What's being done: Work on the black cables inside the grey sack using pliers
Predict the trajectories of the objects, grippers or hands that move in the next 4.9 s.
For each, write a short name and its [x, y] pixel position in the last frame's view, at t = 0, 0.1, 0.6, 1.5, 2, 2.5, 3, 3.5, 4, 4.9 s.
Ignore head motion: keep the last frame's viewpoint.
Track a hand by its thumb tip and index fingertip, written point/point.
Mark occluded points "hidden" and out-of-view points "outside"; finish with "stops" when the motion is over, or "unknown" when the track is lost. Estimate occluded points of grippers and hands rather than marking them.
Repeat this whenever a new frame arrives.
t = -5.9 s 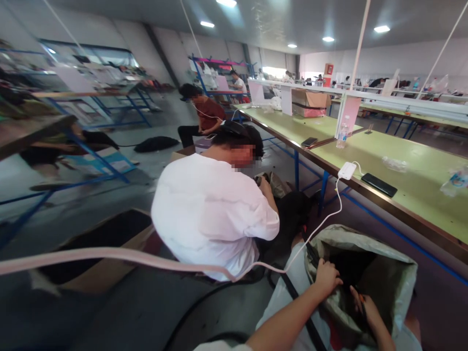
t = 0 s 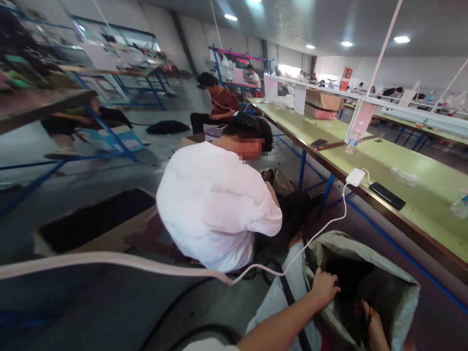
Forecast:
orange-handled cutting pliers: [367, 312] [366, 313] [352, 313] [355, 315] [358, 311] [363, 312] [363, 309] [359, 306] [362, 308] hidden
left hand: [340, 292]/[336, 285] [340, 288]/[336, 283] [340, 289]/[335, 286] [336, 297]/[333, 292] [335, 302]/[334, 294] [333, 292]/[333, 287] [336, 294]/[333, 286] [346, 299]/[335, 292] [345, 293]/[335, 289] [333, 303]/[330, 298]
right hand: [358, 298]/[358, 307] [357, 299]/[358, 308] [344, 299]/[343, 310] [346, 298]/[348, 316] [347, 294]/[348, 310] [356, 289]/[353, 305] [351, 295]/[352, 308] [347, 299]/[353, 305] [350, 297]/[352, 304] unknown

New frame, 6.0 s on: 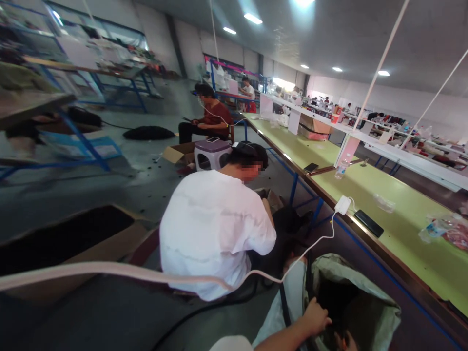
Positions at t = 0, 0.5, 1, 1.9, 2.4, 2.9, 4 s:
left hand: [331, 324]/[324, 320] [322, 313]/[323, 311] [321, 311]/[322, 310] [318, 317]/[319, 312] [319, 325]/[322, 321] [320, 330]/[322, 327] [322, 324]/[320, 325]

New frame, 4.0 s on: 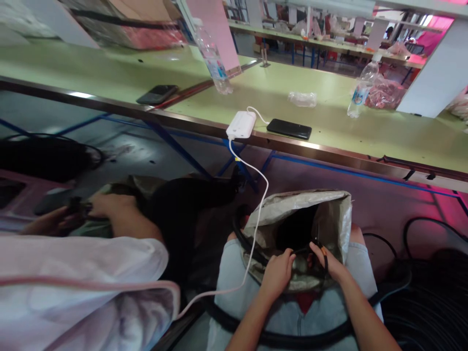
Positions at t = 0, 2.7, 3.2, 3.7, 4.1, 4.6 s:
left hand: [292, 256]/[292, 256] [296, 255]/[299, 255] [302, 260]/[305, 256] [301, 260]/[303, 256] [301, 258]/[297, 257] [292, 252]/[287, 254]

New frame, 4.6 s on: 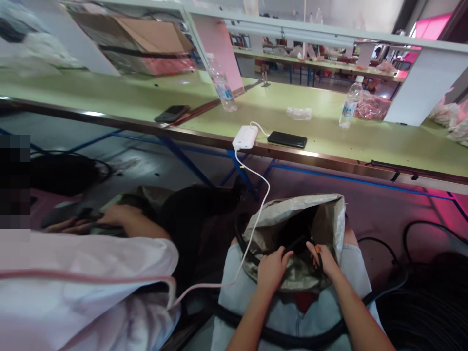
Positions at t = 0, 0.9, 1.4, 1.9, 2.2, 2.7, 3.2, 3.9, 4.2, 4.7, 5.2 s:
orange-handled cutting pliers: [311, 248] [308, 248] [313, 251] [312, 250] [312, 251] [316, 254] [315, 253] [316, 253] [316, 254] [316, 258] [314, 258]
left hand: [291, 254]/[286, 256] [286, 248]/[284, 244] [288, 250]/[287, 244] [288, 251]/[289, 245] [287, 251]/[287, 244] [288, 253]/[289, 246] [289, 255]/[290, 248] [291, 250]/[288, 249] [291, 253]/[291, 247] stops

